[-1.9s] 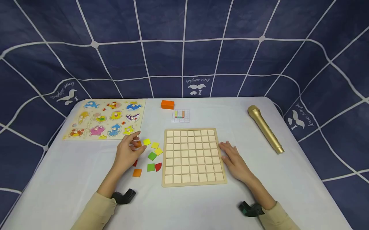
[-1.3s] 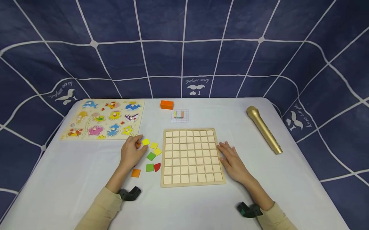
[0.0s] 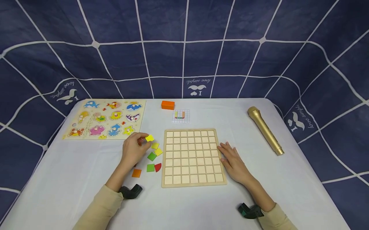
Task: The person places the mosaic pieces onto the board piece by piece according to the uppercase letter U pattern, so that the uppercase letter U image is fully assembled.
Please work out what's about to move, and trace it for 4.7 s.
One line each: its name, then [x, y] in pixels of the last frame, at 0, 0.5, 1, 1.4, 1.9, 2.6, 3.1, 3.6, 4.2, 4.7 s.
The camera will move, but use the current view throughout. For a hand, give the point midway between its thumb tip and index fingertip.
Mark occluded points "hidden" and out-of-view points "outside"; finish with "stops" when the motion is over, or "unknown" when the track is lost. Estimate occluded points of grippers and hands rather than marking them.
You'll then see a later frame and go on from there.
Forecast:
yellow square tile: [149, 138] [170, 134] [176, 137] stops
left hand: [146, 140] [167, 135] [174, 138] [174, 140] [175, 140] [151, 139] [150, 144] [150, 146] [151, 146] [150, 142]

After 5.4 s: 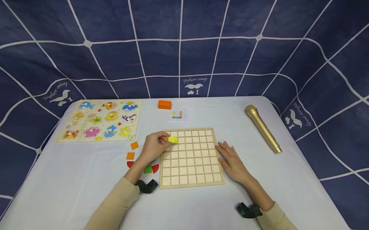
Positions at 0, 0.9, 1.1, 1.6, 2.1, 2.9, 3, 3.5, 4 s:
yellow square tile: [171, 139] [174, 146] stops
left hand: [168, 141] [171, 149] [171, 149] [160, 139] [152, 149] [153, 154] [153, 154] [153, 155] [152, 152]

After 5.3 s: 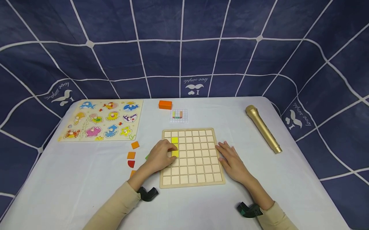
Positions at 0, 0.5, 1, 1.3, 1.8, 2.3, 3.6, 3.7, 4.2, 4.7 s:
red quarter-circle tile: [131, 164] [131, 164] [131, 164] [131, 164] [132, 163] [131, 163] [172, 160] [174, 160] stops
left hand: [174, 155] [146, 153] [126, 161] [128, 165] [128, 166] [128, 166] [171, 164] [173, 165] [175, 165] [156, 151]

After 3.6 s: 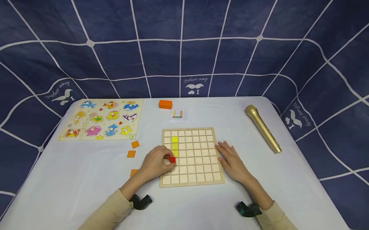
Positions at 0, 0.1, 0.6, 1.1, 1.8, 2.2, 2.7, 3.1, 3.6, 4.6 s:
green square tile: [149, 156] [149, 156] [149, 156] [149, 156] [149, 156] [149, 156] [150, 157] [152, 154] [176, 156] [183, 161]
left hand: [171, 164] [172, 164] [175, 164] [156, 151] [146, 158] [147, 159] [147, 160] [149, 157] [174, 160] [181, 162]

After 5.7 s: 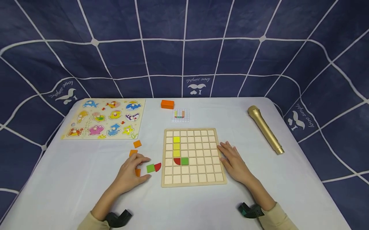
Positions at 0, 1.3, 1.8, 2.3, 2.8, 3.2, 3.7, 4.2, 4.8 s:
green square tile: [150, 169] [150, 165] [175, 156] [192, 159] stops
left hand: [146, 171] [146, 168] [172, 158] [190, 162] [191, 163] [184, 158] [154, 161] [154, 168] [154, 170]

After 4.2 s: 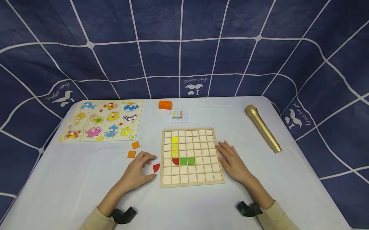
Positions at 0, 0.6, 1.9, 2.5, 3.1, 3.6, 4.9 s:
red quarter-circle tile: [156, 167] [156, 166] [195, 156] [199, 160] stops
left hand: [153, 169] [152, 170] [193, 160] [196, 164] [197, 163] [162, 159] [132, 176]

